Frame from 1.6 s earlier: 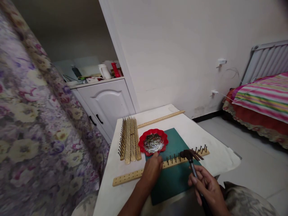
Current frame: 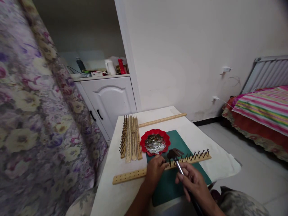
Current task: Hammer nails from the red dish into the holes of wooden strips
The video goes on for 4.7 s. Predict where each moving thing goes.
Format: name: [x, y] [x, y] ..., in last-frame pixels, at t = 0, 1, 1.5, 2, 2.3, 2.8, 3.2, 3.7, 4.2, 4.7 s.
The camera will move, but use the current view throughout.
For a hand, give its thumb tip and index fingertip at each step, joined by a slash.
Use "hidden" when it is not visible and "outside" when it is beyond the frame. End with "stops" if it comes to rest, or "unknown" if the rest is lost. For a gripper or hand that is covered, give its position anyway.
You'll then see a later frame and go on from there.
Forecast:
claw hammer: [180, 169] [189, 170] [188, 169] [189, 169] [189, 170] [197, 188] [194, 188] [195, 187] [195, 188] [188, 183]
metal nail: hidden hidden hidden hidden hidden [161, 167] [164, 167] [164, 166] [165, 164] [166, 163]
left hand: [166, 164]/[166, 167] [159, 135]/[161, 136] [159, 135]/[159, 137] [158, 135]/[159, 138] [157, 140]/[159, 139] [157, 170]/[162, 168] [159, 169]/[163, 169] [160, 167]/[163, 171] [163, 165]/[164, 169] [167, 165]/[166, 169]
right hand: [178, 172]/[177, 169] [189, 176]/[186, 171] [188, 176]/[185, 172] [188, 175]/[187, 172] [188, 176]/[187, 171] [195, 194]/[194, 189] [192, 193]/[192, 189] [193, 194]/[193, 189] [192, 194]/[191, 190] [185, 189]/[184, 186]

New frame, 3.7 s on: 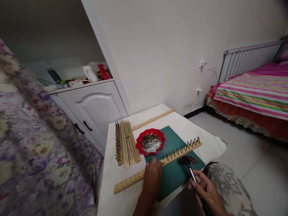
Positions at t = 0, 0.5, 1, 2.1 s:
claw hammer: [192, 174] [192, 175] [185, 172] [176, 169]
left hand: [159, 165]/[162, 168] [162, 162]/[163, 165] stops
right hand: [191, 180]/[190, 176] [190, 180]/[189, 177] [183, 178]/[183, 176] [174, 174]/[174, 173]

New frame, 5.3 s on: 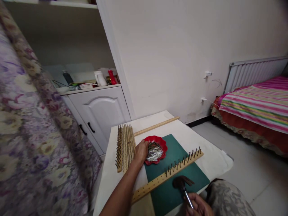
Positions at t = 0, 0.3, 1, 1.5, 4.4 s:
metal nail: hidden [148, 153] [160, 177] [161, 173] [162, 174]
left hand: [148, 144]/[149, 146] [148, 154]/[151, 154] [158, 178]/[161, 180] [160, 173]/[165, 175] [147, 151]/[149, 151]

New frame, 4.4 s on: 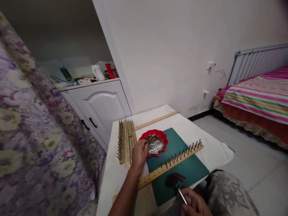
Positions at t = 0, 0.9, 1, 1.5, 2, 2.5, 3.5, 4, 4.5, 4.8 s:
claw hammer: hidden [182, 196] [183, 196] [182, 196] [182, 196] [175, 177] [185, 193] [185, 190] [185, 187] [184, 187]
metal nail: [148, 143] [161, 171] [161, 171] [162, 168] stops
left hand: [147, 144]/[149, 145] [157, 172]/[160, 173] [158, 172]/[161, 174] [161, 170]/[163, 171] [163, 169]/[164, 171] [163, 170]/[165, 173] [157, 170]/[159, 171] [157, 138]/[160, 139] [157, 137]/[157, 139] [156, 137]/[157, 139]

